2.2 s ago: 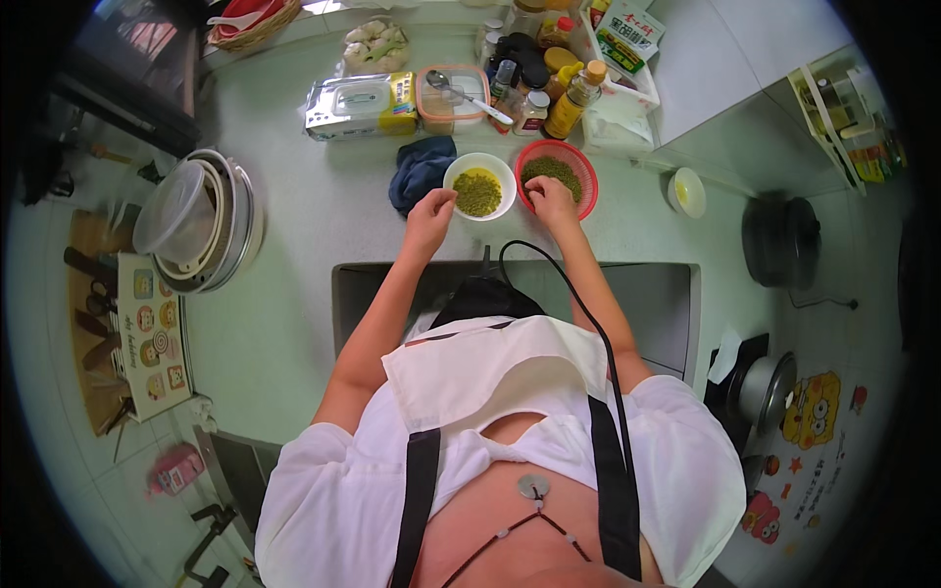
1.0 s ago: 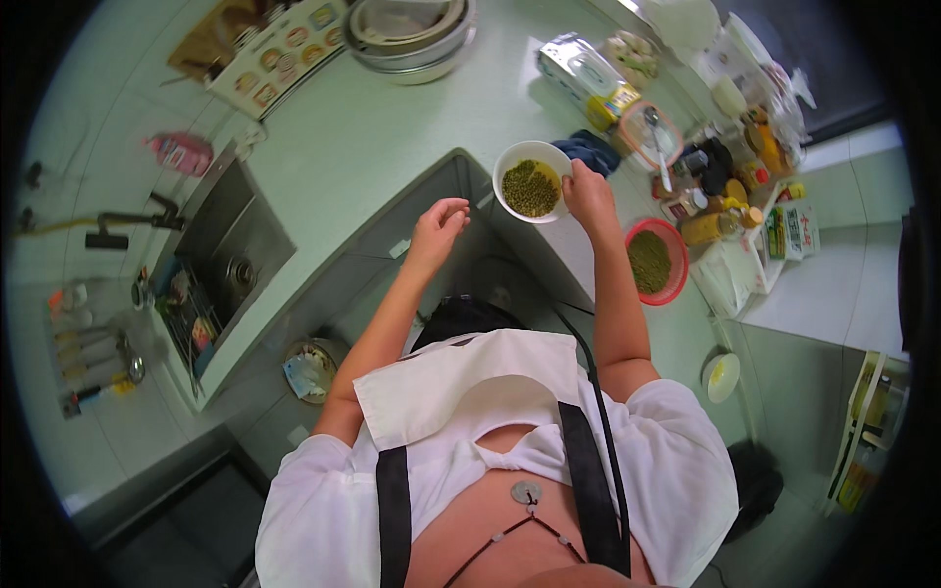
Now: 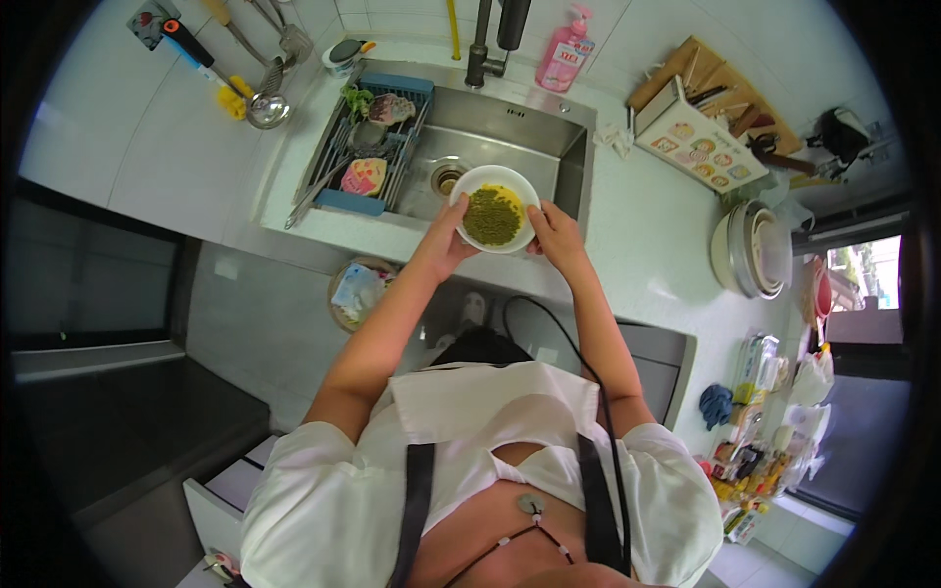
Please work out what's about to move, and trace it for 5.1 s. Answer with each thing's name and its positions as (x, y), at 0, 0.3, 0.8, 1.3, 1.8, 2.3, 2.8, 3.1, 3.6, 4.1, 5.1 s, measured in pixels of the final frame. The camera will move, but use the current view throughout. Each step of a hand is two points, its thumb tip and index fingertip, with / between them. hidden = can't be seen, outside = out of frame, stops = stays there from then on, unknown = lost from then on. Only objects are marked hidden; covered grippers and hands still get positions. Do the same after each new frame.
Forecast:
white bowl of mung beans and millet: (494, 209) (488, 150) (484, 110) (480, 105) (485, 101) (483, 108) (487, 104) (486, 107) (487, 108) (484, 116) (493, 132)
left hand: (463, 195)/(476, 192) (453, 134)/(466, 139) (448, 97)/(464, 103) (447, 91)/(459, 94) (452, 90)/(463, 94) (451, 96)/(464, 99) (455, 89)/(471, 95) (452, 94)/(464, 97) (455, 94)/(467, 99) (451, 102)/(466, 108) (467, 107)/(495, 120)
right hand: (533, 208)/(531, 220) (542, 123)/(534, 125) (520, 60)/(522, 45) (509, 56)/(514, 49) (519, 58)/(526, 54) (518, 57)/(520, 55) (509, 57)/(518, 53) (498, 64)/(504, 65) (501, 66)/(506, 67) (537, 80)/(536, 75) (492, 121)/(482, 121)

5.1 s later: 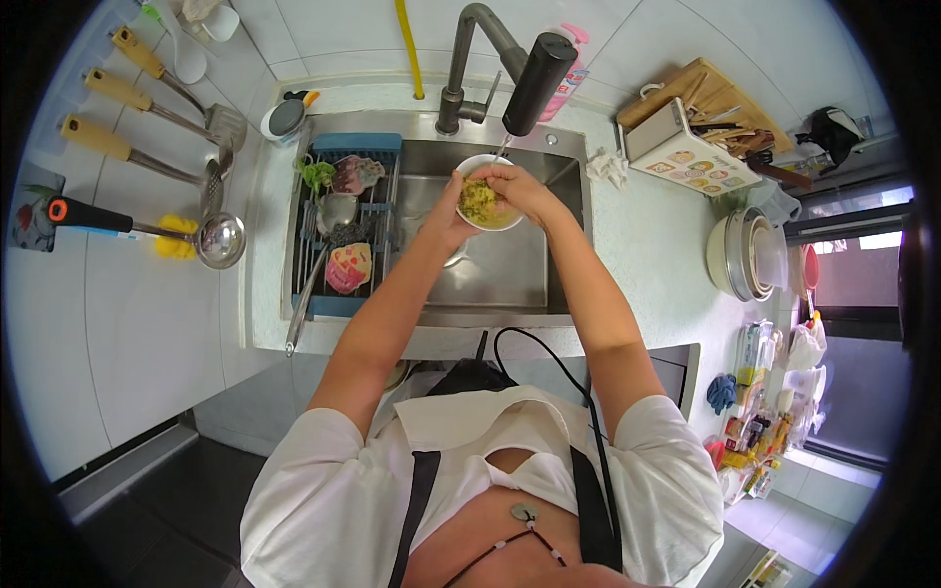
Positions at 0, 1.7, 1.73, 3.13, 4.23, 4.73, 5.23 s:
white bowl of mung beans and millet: (490, 194) (492, 194) (492, 194) (491, 197) (485, 193) (467, 201) (442, 201)
left hand: (455, 170)/(486, 174) (460, 169)/(491, 177) (460, 169)/(491, 176) (458, 172)/(487, 180) (451, 172)/(481, 176) (435, 180)/(467, 181) (403, 181)/(432, 177)
right hand: (486, 183)/(474, 182) (485, 185)/(471, 181) (487, 182)/(473, 178) (480, 202)/(467, 194) (487, 176)/(474, 170) (474, 182)/(468, 173) (502, 187)/(495, 186)

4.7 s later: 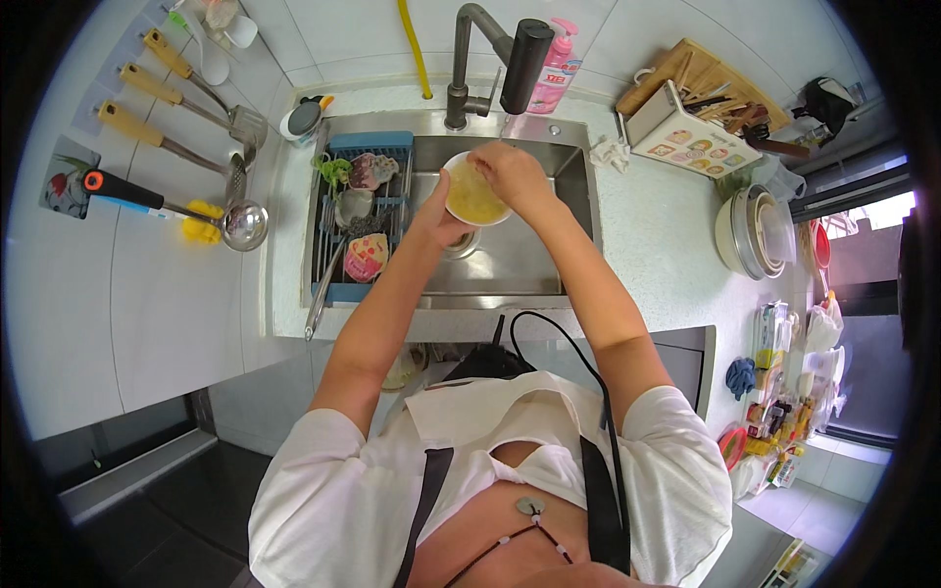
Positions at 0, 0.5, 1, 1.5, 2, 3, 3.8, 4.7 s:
white bowl of mung beans and millet: (476, 188) (453, 187) (433, 183) (430, 174) (429, 166) (432, 150) (435, 140) (490, 160)
left hand: (445, 168)/(476, 169) (415, 169)/(442, 166) (398, 167)/(417, 163) (398, 156)/(413, 150) (397, 148)/(410, 142) (404, 130)/(408, 123) (402, 121)/(410, 114) (452, 147)/(476, 146)
right hand: (481, 166)/(475, 159) (508, 172)/(502, 173) (493, 202)/(481, 203) (492, 200)/(479, 198) (495, 202)/(482, 199) (505, 203)/(493, 198) (509, 203)/(497, 198) (546, 214)/(535, 209)

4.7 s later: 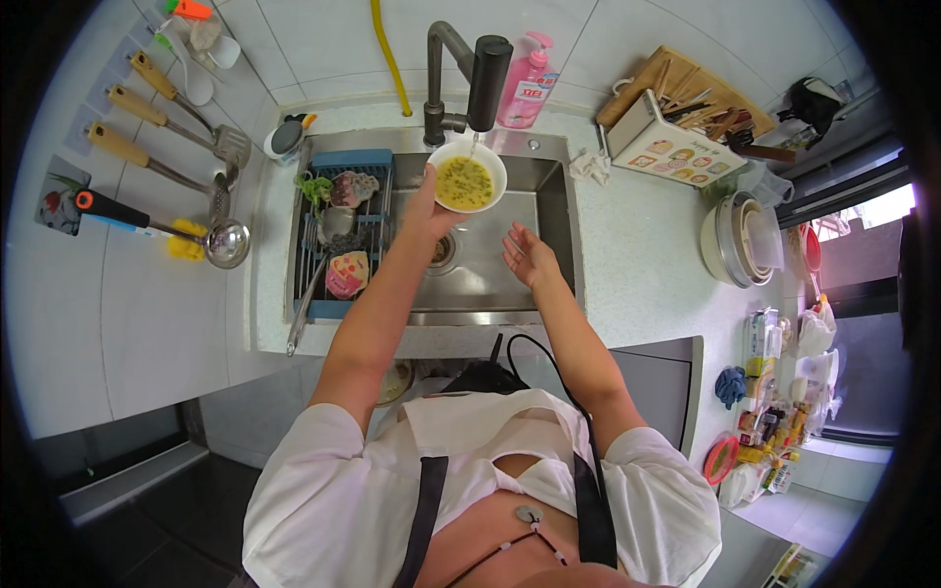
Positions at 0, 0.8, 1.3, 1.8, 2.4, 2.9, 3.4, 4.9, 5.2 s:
white bowl of mung beans and millet: (466, 176) (467, 182) (478, 191) (472, 191) (474, 191) (479, 194) (480, 192) (464, 186) (463, 181)
left hand: (428, 164)/(452, 163) (434, 166)/(454, 165) (447, 171)/(471, 175) (441, 170)/(469, 175) (442, 170)/(474, 177) (445, 172)/(473, 180) (445, 170)/(472, 179) (431, 167)/(464, 168) (428, 164)/(457, 165)
right hand: (525, 229)/(514, 224) (536, 184)/(528, 167) (484, 198)/(482, 197) (482, 184)/(472, 177) (483, 200)/(461, 195) (479, 207)/(464, 200) (477, 202)/(465, 195) (483, 183)/(475, 173) (478, 177)/(467, 167)

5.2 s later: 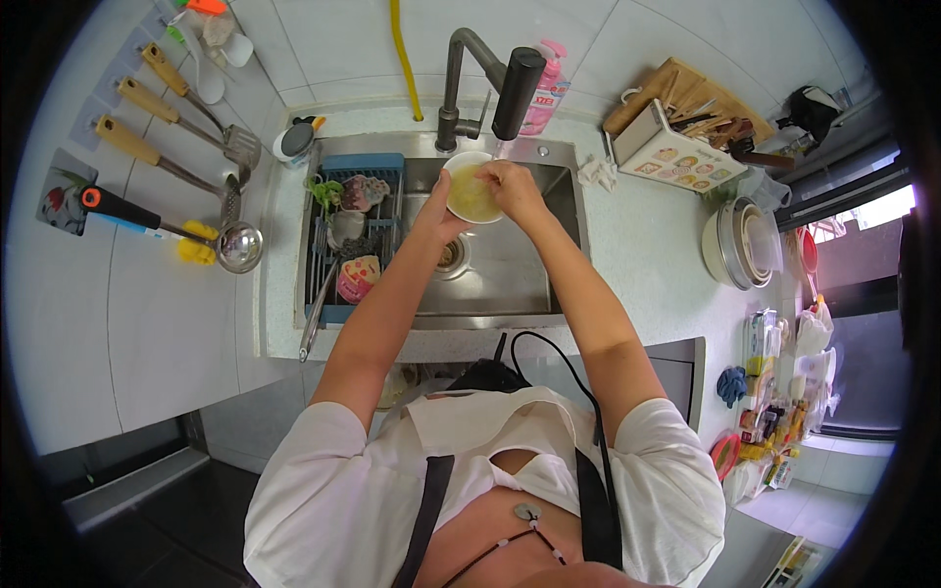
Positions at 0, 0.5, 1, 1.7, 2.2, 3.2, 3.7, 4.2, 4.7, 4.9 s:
white bowl of mung beans and millet: (476, 187) (471, 184) (476, 191) (479, 193) (474, 192) (422, 197) (412, 186) (419, 172) (423, 163) (426, 161)
left hand: (442, 169)/(470, 171) (437, 166)/(462, 168) (445, 172)/(473, 174) (445, 176)/(472, 179) (442, 174)/(471, 176) (389, 185)/(400, 178) (379, 173)/(387, 163) (384, 160)/(392, 149) (388, 149)/(393, 139) (392, 146)/(396, 135)
right hand: (492, 182)/(482, 173) (475, 199)/(463, 186) (474, 193)/(470, 185) (476, 206)/(468, 192) (501, 189)/(494, 182) (517, 230)/(509, 226) (522, 227)/(514, 226) (526, 230)/(518, 229) stops

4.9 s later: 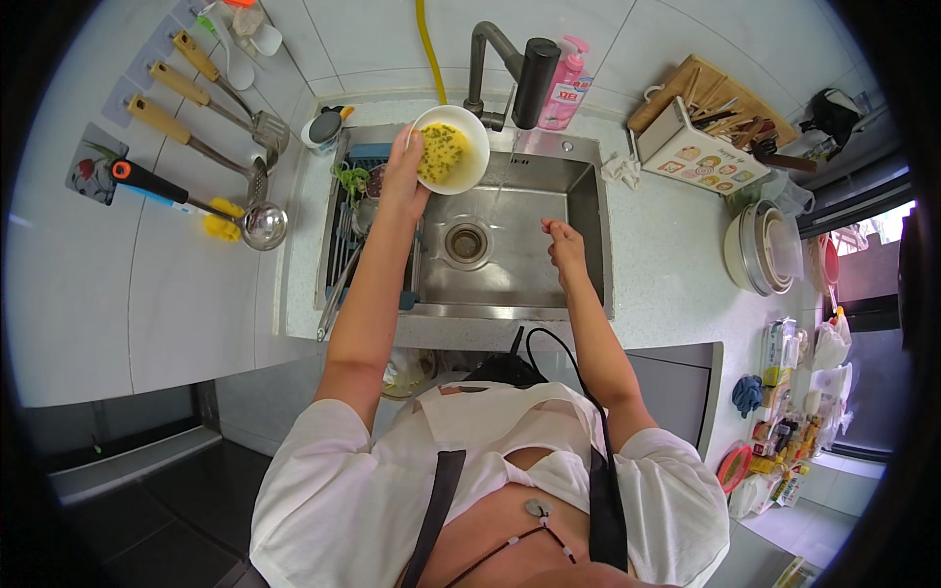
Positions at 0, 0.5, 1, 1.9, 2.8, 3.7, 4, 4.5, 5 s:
white bowl of mung beans and millet: (448, 150) (458, 145) (465, 143) (486, 150) (502, 169) (519, 180) (514, 177) (520, 179) (521, 174)
left hand: (415, 134)/(420, 124) (425, 127)/(430, 117) (436, 123)/(437, 112) (454, 131)/(466, 126) (465, 154)/(489, 156) (487, 158)/(512, 167) (482, 153)/(512, 160) (489, 155)/(514, 164) (493, 151)/(521, 158)
right hand: (553, 223)/(542, 222) (558, 223)/(548, 223) (562, 225)/(552, 224) (578, 228)/(567, 226) (581, 228)/(570, 225) (520, 186)/(513, 185) (521, 176)/(500, 165) (526, 187)/(521, 183) (527, 165)/(518, 157)

